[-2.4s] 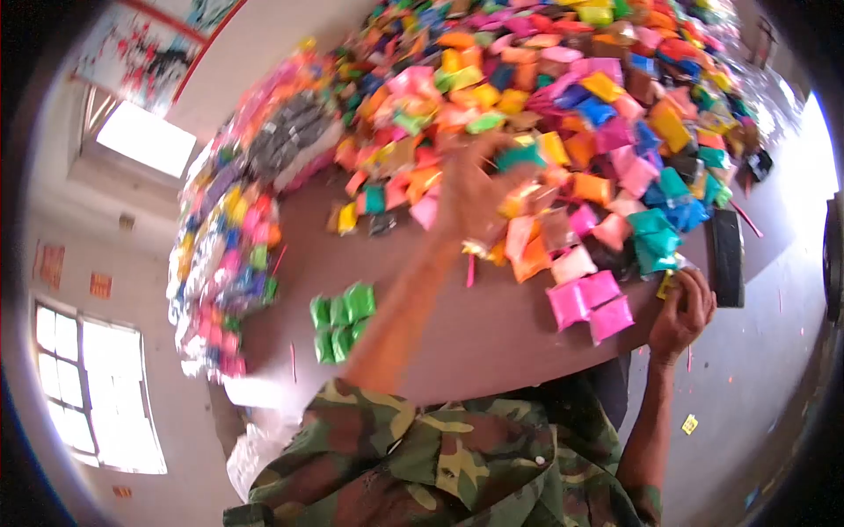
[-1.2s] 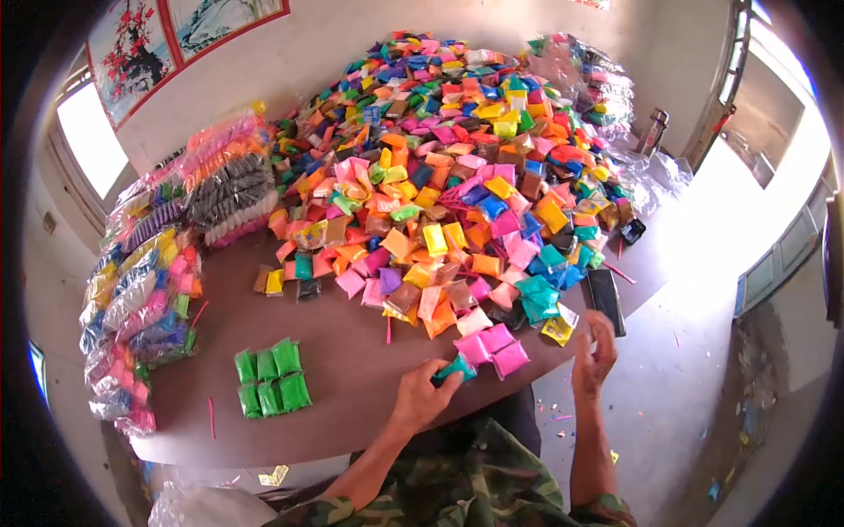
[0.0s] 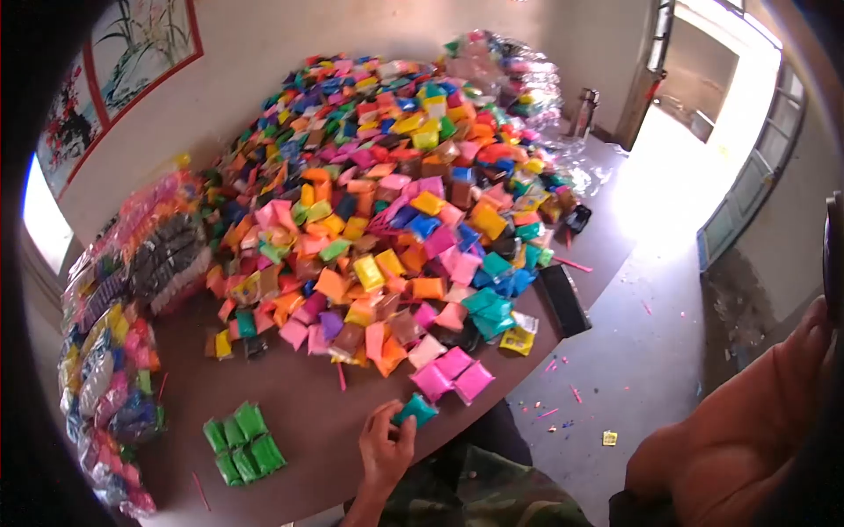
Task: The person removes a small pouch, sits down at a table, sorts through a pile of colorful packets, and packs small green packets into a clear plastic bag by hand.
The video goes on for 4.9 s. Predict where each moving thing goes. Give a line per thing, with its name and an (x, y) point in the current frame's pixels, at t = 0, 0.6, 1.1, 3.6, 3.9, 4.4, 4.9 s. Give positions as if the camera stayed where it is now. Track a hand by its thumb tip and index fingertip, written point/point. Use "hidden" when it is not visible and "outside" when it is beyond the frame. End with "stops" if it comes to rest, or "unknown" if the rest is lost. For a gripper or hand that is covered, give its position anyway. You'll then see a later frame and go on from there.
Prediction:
single green packet: hidden hidden hidden hidden (394, 372) (376, 454) (377, 447)
right hand: outside/(760, 471) (535, 391)/(538, 379) (508, 415)/(510, 407) unknown

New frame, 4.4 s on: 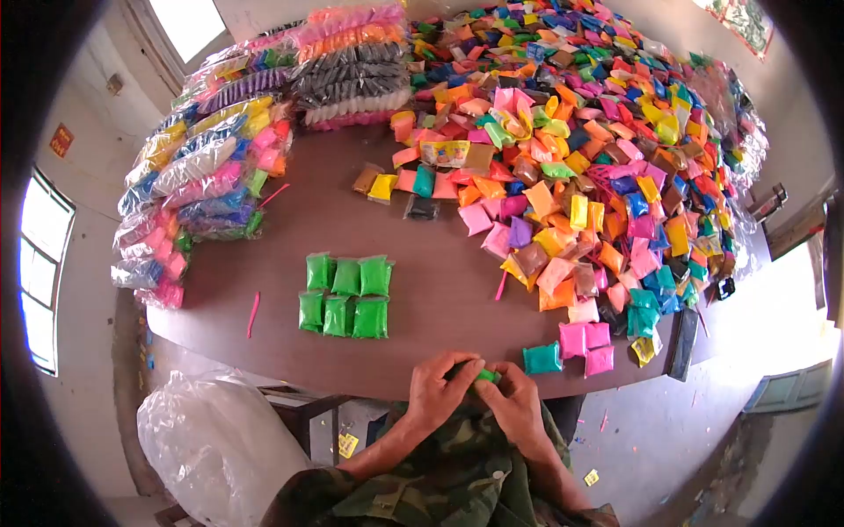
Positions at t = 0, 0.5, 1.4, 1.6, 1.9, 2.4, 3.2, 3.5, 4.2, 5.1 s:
single green packet: (483, 375) (485, 368) (484, 368) (486, 366) (490, 365) (501, 370) (673, 228) (673, 228) (673, 228) hidden
large translucent plastic sack: (218, 448) (218, 448) (218, 448) (218, 448) (218, 448) (218, 448) (218, 448) (218, 448) (218, 448) (190, 467)
left hand: (479, 363)/(474, 356) (472, 368)/(474, 369) (476, 378)/(476, 364) (477, 376)/(479, 367) (478, 373)/(481, 371) (470, 359)/(487, 367) (462, 365)/(457, 360) (460, 366)/(455, 359) (361, 388)/(356, 383) (193, 442)/(192, 440)
right hand: (479, 383)/(482, 374) (485, 378)/(485, 371) (487, 375)/(484, 365) (491, 374)/(486, 369) (497, 374)/(490, 372) (526, 369)/(526, 350) (654, 286)/(647, 276) (528, 354)/(524, 341) (478, 370)/(476, 364) (482, 365)/(482, 356)

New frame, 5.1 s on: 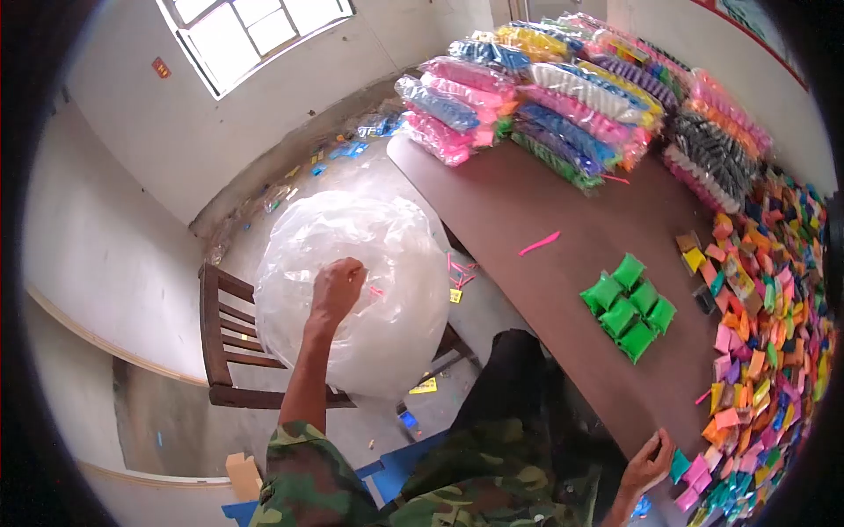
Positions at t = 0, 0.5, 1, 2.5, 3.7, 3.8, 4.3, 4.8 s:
small clear plastic bag: hidden hidden hidden (341, 270) (539, 292) (565, 304) (632, 364) (646, 391)
large translucent plastic sack: (352, 292) (350, 274) (329, 261) (342, 269) (365, 294) stops
small pink scrap: hidden hidden hidden (316, 284) (506, 244) (539, 260) (615, 350) (605, 376)
left hand: (362, 271)/(360, 268) (392, 273)/(386, 272) (348, 273)/(344, 256) (276, 271)/(282, 279) (333, 314)/(334, 311) (317, 313)/(319, 312) (418, 312)/(421, 291) (591, 401)/(585, 402)
right hand: (658, 437)/(662, 432) (662, 438)/(667, 433) (664, 438)/(670, 434) (386, 286)/(393, 272) (564, 281)/(551, 282) (593, 296)/(577, 295) (639, 357)/(633, 354) (665, 402)/(662, 401)

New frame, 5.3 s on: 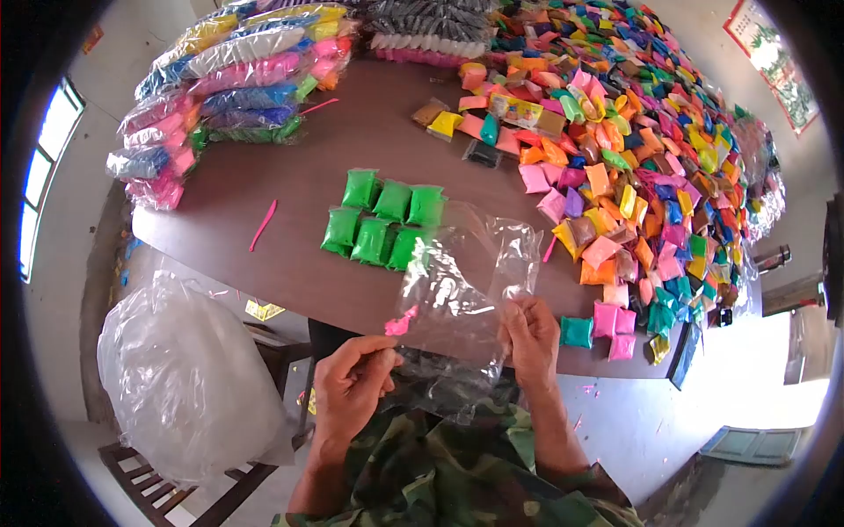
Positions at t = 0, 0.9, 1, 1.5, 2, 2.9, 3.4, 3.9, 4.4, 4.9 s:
small clear plastic bag: (464, 310) (520, 325) (517, 326) (510, 334) (508, 354) (494, 344) (483, 335) (480, 327) (469, 327) (468, 323)
small pink scrap: (400, 323) (487, 354) (481, 358) (465, 364) (305, 335) hidden hidden hidden hidden hidden
left hand: (387, 354)/(391, 344) (470, 401)/(462, 359) (466, 394)/(458, 355) (454, 378)/(461, 358) (302, 342)/(294, 332) (439, 334)/(434, 324) (435, 328)/(420, 345) (458, 363)/(440, 373) (404, 317)/(406, 302) (409, 319)/(414, 308)
right hand: (507, 308)/(509, 306) (490, 370)/(486, 355) (486, 370)/(483, 358) (479, 377)/(477, 368) (540, 369)/(524, 371) (554, 345)/(560, 344) (545, 352)/(561, 341) (454, 325)/(441, 306) (436, 333)/(425, 311) (436, 312)/(426, 310)

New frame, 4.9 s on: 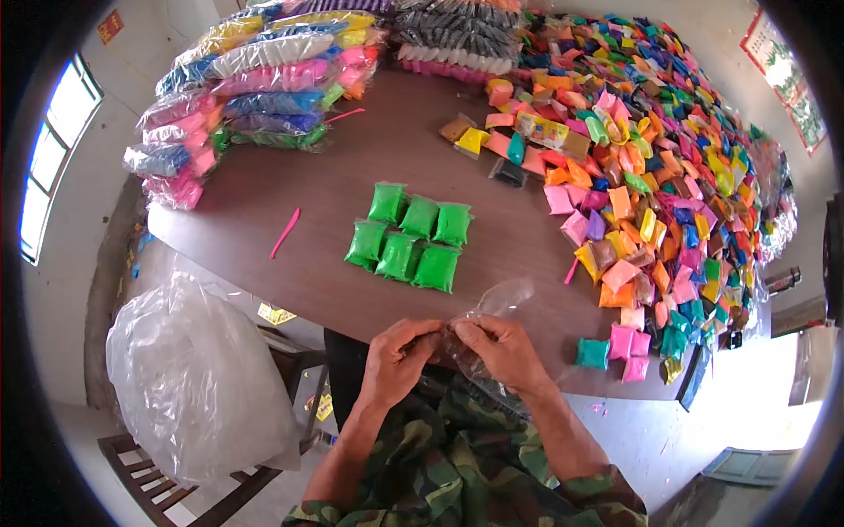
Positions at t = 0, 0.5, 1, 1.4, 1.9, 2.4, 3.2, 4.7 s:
small clear plastic bag: (491, 343) (498, 340) (482, 339) (475, 327) (512, 298) (544, 284) (509, 288) (553, 296)
stack of green packets: (452, 224) (452, 224) (452, 224) (452, 224) (452, 224) (451, 216) (371, 214) (541, 243)
stack of green packets: (386, 203) (386, 203) (386, 203) (386, 203) (386, 203) (386, 203) (319, 195) (317, 196)
stack of green packets: (419, 216) (419, 216) (419, 216) (419, 216) (419, 216) (387, 214) (338, 212) (344, 213)
stack of green packets: (398, 256) (398, 256) (398, 256) (398, 256) (398, 256) (368, 254) (322, 251) (323, 250)
left hand: (433, 337)/(439, 325) (436, 328)/(434, 314) (408, 312)/(408, 316) (390, 298)/(391, 307) (399, 296)/(391, 295) (460, 260)/(465, 231) (327, 209)/(313, 186) (533, 256)/(535, 222)
right hand: (460, 330)/(450, 328) (465, 325)/(450, 326) (489, 395)/(485, 381) (533, 397)/(534, 391) (567, 395)/(567, 391) (571, 380)/(574, 374) (527, 351)/(531, 336) (533, 358)/(527, 332)

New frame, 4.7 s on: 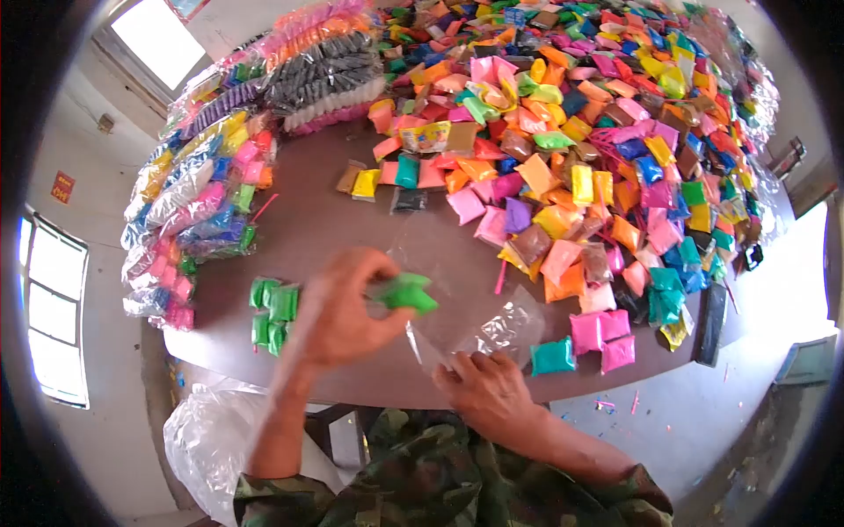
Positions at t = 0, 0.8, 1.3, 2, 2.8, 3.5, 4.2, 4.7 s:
small clear plastic bag: (468, 323) (410, 346) (381, 331) (401, 305) (429, 299) (429, 310) (418, 301) (420, 309)
stack of green packets: (404, 294) (392, 353) (383, 361) (452, 383) (461, 375) (468, 375) stops
left hand: (400, 310)/(386, 277) (398, 362)/(382, 343) (388, 369)/(368, 351) (455, 395)/(438, 371) (460, 395)/(451, 364) (434, 405)/(438, 378) (412, 398)/(412, 381) (309, 346)/(297, 325)
right hand: (462, 391)/(445, 369) (488, 418)/(513, 408) (458, 391)/(458, 379) (471, 387)/(464, 366) (477, 381)/(472, 352) (474, 366)/(473, 349) (471, 361)/(466, 343) (470, 362)/(463, 346)

